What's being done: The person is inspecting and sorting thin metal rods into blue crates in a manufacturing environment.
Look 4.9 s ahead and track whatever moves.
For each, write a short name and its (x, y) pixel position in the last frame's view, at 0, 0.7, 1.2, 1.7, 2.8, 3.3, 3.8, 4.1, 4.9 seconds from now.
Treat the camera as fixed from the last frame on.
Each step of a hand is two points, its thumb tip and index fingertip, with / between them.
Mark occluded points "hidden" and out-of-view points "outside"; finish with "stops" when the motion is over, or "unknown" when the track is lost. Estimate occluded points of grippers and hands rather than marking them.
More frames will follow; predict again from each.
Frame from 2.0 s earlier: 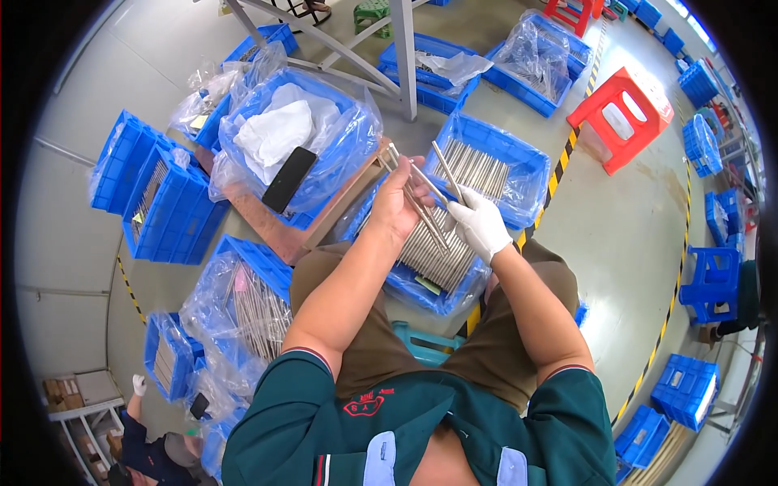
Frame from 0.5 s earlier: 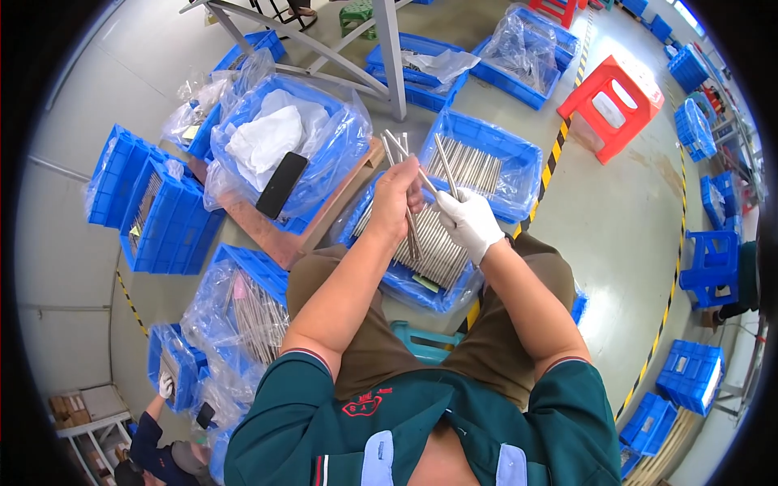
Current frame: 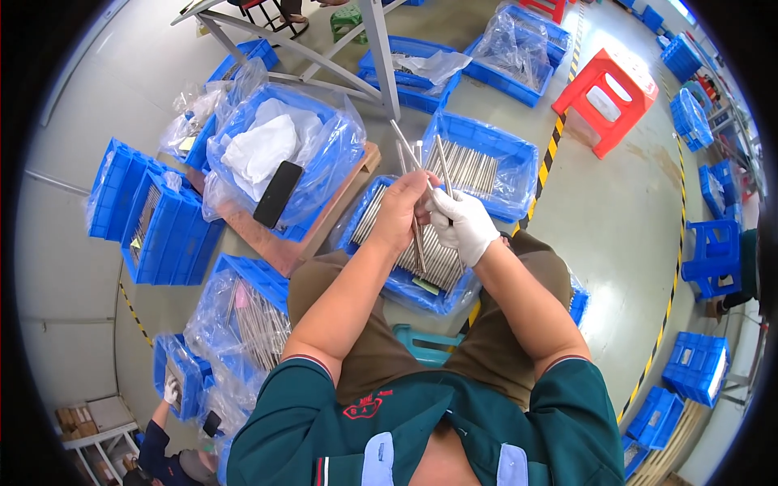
bunch of thin metal rods: (421, 198) (438, 220) (436, 232) (414, 215) (422, 215) (421, 215) (443, 242) (450, 235) (431, 234)
left hand: (422, 175)/(434, 184) (455, 207)/(453, 224) (432, 202)/(442, 220) (415, 184)/(427, 197) (426, 182)/(438, 188) (431, 189)/(439, 198) (459, 208)/(464, 225) (452, 199)/(457, 219) (432, 199)/(438, 221)
right hand: (437, 190)/(435, 203) (450, 174)/(452, 188) (480, 154)/(482, 171) (443, 177)/(446, 197) (438, 186)/(429, 181) (436, 198)/(443, 213) (459, 159)/(460, 175) (464, 151)/(462, 169) (434, 185)/(435, 214)

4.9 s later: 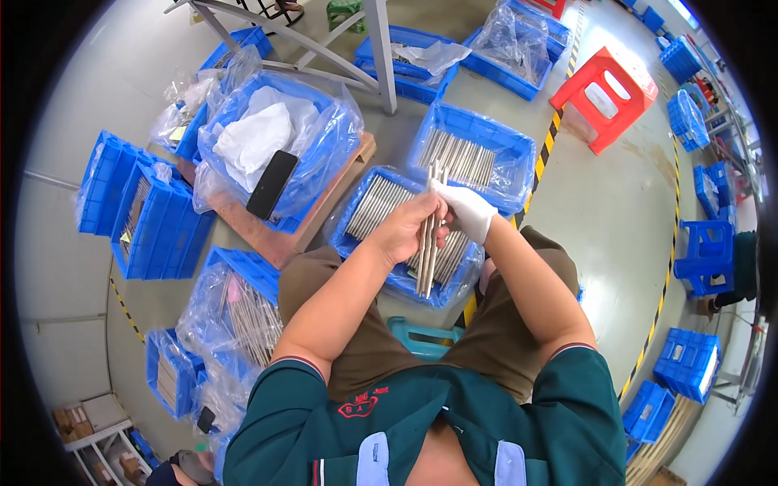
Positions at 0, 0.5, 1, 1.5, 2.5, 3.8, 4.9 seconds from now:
bunch of thin metal rods: (430, 228) (503, 169) (499, 185) (499, 189) (495, 180) hidden hidden
bunch of thin metal rods: hidden hidden hidden hidden hidden (429, 246) (433, 193)
left hand: (432, 193)/(438, 216) (415, 190)/(421, 210) (391, 190)/(402, 210) (394, 185)/(407, 205) (397, 190)/(408, 211) (335, 181)/(358, 196) (345, 162)/(362, 169)
right hand: (434, 178)/(434, 208) (508, 141)/(504, 148) (497, 161)/(496, 168) (500, 177)/(505, 182) (489, 195)/(491, 198) (419, 253)/(429, 257) (434, 210)/(433, 225)

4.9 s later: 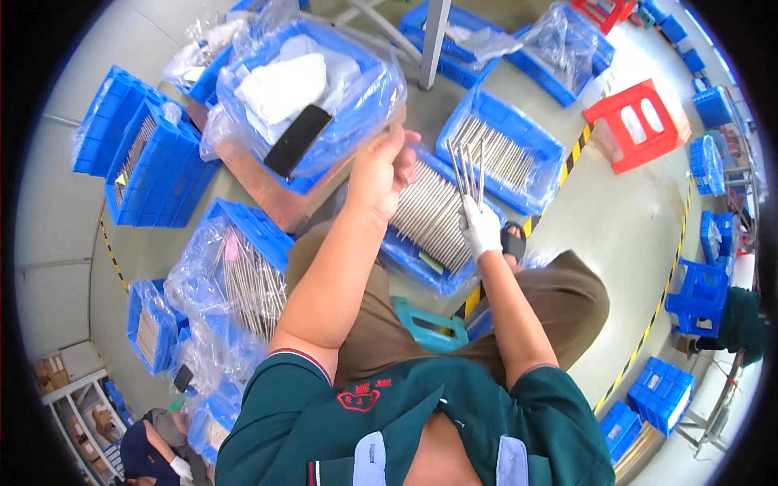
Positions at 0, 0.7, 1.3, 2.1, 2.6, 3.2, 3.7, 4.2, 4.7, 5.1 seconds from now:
bunch of thin metal rods: (469, 180) (494, 160) (495, 150) (515, 138) (568, 144) (558, 144) (523, 146) (502, 152) (506, 150) (521, 138)
left hand: (398, 129)/(415, 141) (424, 117)/(436, 115) (458, 142)/(469, 142) (471, 152)/(481, 161) (512, 212)/(514, 230) (500, 193)/(512, 214) (462, 146)/(469, 153) (454, 132)/(473, 139) (483, 161)/(493, 169) (479, 158)/(485, 176)
right hand: (468, 198)/(463, 212) (494, 194)/(493, 197) (483, 181)/(480, 185) (504, 167)/(500, 174) (540, 156)/(539, 169) (527, 156)/(526, 169) (516, 169)/(510, 175) (496, 189)/(491, 190) (494, 179)/(491, 181) (512, 161)/(507, 168)

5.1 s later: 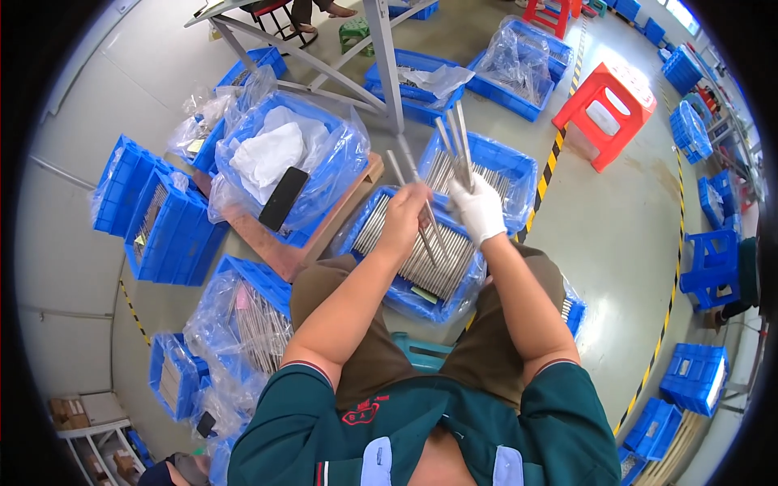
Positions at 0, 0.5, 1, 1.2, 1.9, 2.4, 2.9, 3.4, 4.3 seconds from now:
bunch of thin metal rods: (455, 158) (465, 178) (449, 196) (437, 202) (421, 195) (431, 193) (438, 213) (440, 246) (402, 206)
left hand: (420, 185)/(430, 200) (449, 211)/(452, 230) (428, 207)/(441, 228) (436, 213)/(449, 232) (386, 169)/(405, 174) (429, 191)/(441, 193) (437, 204)/(442, 224) (436, 222)/(446, 240) (378, 174)/(394, 178)
right hand: (451, 180)/(452, 188) (455, 176)/(453, 186) (450, 183)/(454, 198) (432, 198)/(435, 209) (443, 209)/(446, 221) (439, 198)/(435, 199) (446, 179)/(449, 195) (507, 142)/(504, 161) (443, 211)/(442, 222)

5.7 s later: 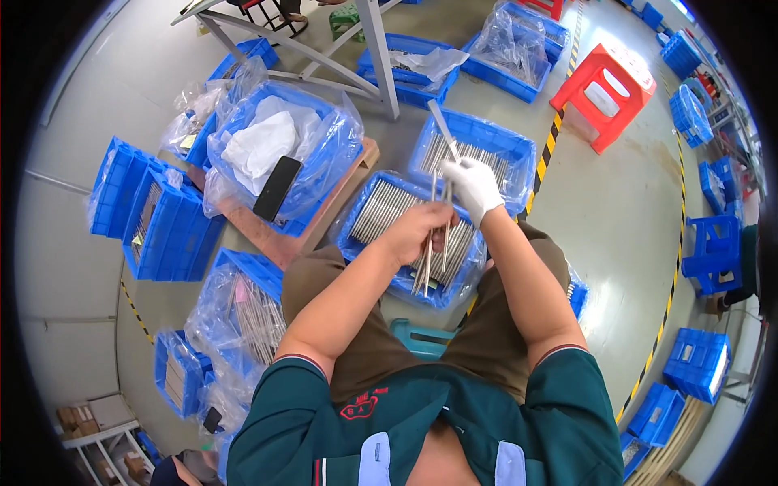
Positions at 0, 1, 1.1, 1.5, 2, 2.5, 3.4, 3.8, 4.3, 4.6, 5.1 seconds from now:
bunch of thin metal rods: (435, 225) (395, 198) (387, 197) (410, 199) (423, 206) (436, 223) (432, 232) (472, 194) (530, 184) (512, 199) (510, 186)
left hand: (449, 207)/(452, 224) (384, 161)/(398, 169) (369, 158)/(385, 163) (402, 162)/(419, 168) (425, 179)/(440, 184) (448, 200)/(453, 217) (436, 203)/(444, 219) (423, 198)/(433, 207) (404, 181)/(416, 196) stops
right hand: (445, 162)/(447, 176) (444, 181)/(442, 188) (444, 195)/(433, 198) (436, 195)/(434, 174) (434, 185)/(429, 163) (440, 158)/(438, 179) (436, 184)/(443, 214) (470, 159)/(464, 170) (528, 158)/(533, 163) (511, 184)/(514, 186) (504, 187)/(506, 189)

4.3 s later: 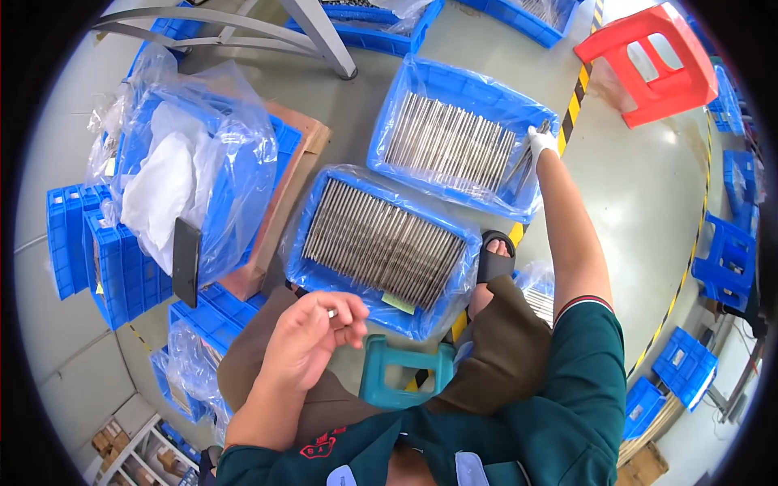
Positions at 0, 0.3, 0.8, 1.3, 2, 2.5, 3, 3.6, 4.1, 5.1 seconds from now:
bunch of thin metal rods: (526, 160) (501, 172) (499, 164) hidden hidden hidden hidden hidden hidden hidden
bunch of thin metal rods: hidden hidden hidden hidden hidden (392, 231) (408, 235) (355, 302) (356, 272) (446, 265)
small metal ring gauge: (332, 313) (324, 303) (331, 306) (302, 319) (212, 350) (191, 356) (197, 337) hidden hidden hidden
left hand: (318, 312)/(345, 319) (314, 303)/(341, 310) (319, 304)/(345, 312) (288, 318)/(319, 322) (190, 347)/(229, 349) (172, 349)/(204, 358) (181, 336)/(213, 337) (232, 276)/(262, 270) (298, 302)/(337, 289) (389, 371)/(410, 385)
right hand: (527, 127)/(532, 131) (500, 153)/(503, 154) (492, 166)/(494, 166) (470, 132)/(474, 129) (380, 250)/(396, 251) (389, 255)/(398, 254) (406, 243)/(408, 261) (377, 343)/(384, 343) (369, 323)/(363, 308) (409, 249)/(413, 262)

